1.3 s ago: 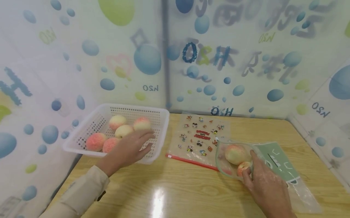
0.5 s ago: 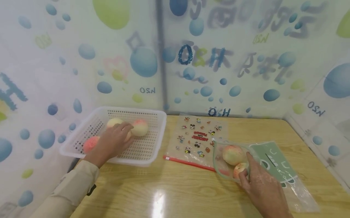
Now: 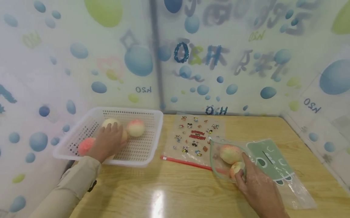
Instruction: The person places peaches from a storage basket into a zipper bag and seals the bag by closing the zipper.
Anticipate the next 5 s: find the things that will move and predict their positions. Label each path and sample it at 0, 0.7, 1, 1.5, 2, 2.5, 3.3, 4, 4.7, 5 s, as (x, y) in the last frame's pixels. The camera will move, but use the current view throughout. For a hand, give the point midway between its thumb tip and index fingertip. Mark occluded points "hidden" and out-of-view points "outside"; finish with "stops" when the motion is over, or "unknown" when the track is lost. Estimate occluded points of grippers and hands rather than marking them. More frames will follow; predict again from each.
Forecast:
yellow-pink peach: (120, 135) (120, 134) (120, 134) (120, 134) (118, 131) (118, 131) (122, 133) (127, 133) (134, 135) (137, 134)
left hand: (120, 136) (120, 137) (119, 137) (119, 136) (117, 135) (118, 133) (121, 135) (125, 135) (133, 136) (136, 136)

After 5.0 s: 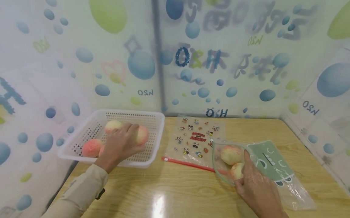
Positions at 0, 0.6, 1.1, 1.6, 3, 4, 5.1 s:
yellow-pink peach: (139, 135) (146, 133) (154, 134) (160, 135) (181, 147) (205, 164) (222, 168)
left hand: (138, 137) (145, 135) (152, 136) (158, 136) (179, 150) (202, 166) (216, 167)
right hand: (240, 165) (239, 165) (238, 166) (238, 166) (238, 167) (237, 168) (234, 169)

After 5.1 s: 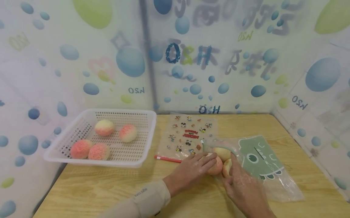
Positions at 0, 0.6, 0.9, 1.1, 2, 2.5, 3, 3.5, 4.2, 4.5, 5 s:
green dinosaur zipper bag: (252, 165) (253, 165) (254, 165) (256, 165) (258, 169) stops
yellow-pink peach: (214, 165) (215, 163) (217, 164) (219, 165) (227, 163) (226, 164) stops
yellow-pink peach: (221, 154) (221, 154) (225, 151) (228, 150) (237, 151) (232, 152) (228, 153) stops
left hand: (209, 164) (207, 162) (205, 165) (209, 168) (210, 174) (197, 170) (183, 157) (172, 147) (151, 133) (133, 131) (110, 142)

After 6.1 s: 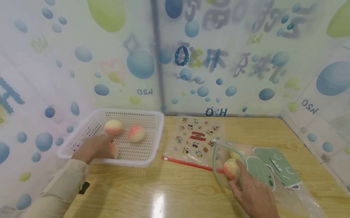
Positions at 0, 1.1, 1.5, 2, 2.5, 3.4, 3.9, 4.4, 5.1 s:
yellow-pink peach: (110, 150) (122, 140) (124, 137) (132, 133) (139, 132) (158, 139) (178, 139) (198, 149) (216, 158)
left hand: (111, 148) (122, 141) (122, 137) (130, 133) (137, 134) (154, 140) (174, 141) (194, 150) (212, 159)

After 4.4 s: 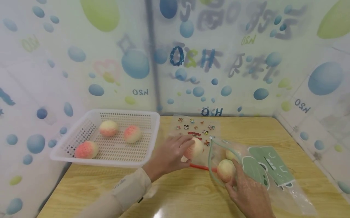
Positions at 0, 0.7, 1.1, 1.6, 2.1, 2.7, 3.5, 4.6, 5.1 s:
yellow-pink peach: (193, 148) (211, 157) (217, 158) (223, 159) (228, 161) (235, 162) stops
yellow-pink peach: (233, 154) (235, 153) (239, 152) (241, 152) (245, 152) (251, 153) stops
left hand: (189, 150) (208, 158) (213, 160) (216, 162) (220, 170) (219, 176) (185, 174) (139, 136) (119, 130)

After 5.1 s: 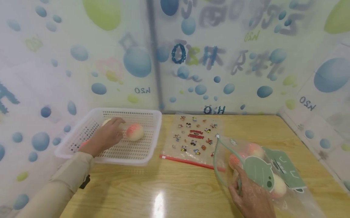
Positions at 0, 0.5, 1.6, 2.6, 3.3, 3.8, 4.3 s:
yellow-pink peach: (110, 125) (113, 126) hidden (108, 149) (107, 149) (109, 148) (116, 145)
left hand: (121, 128) (112, 130) unknown

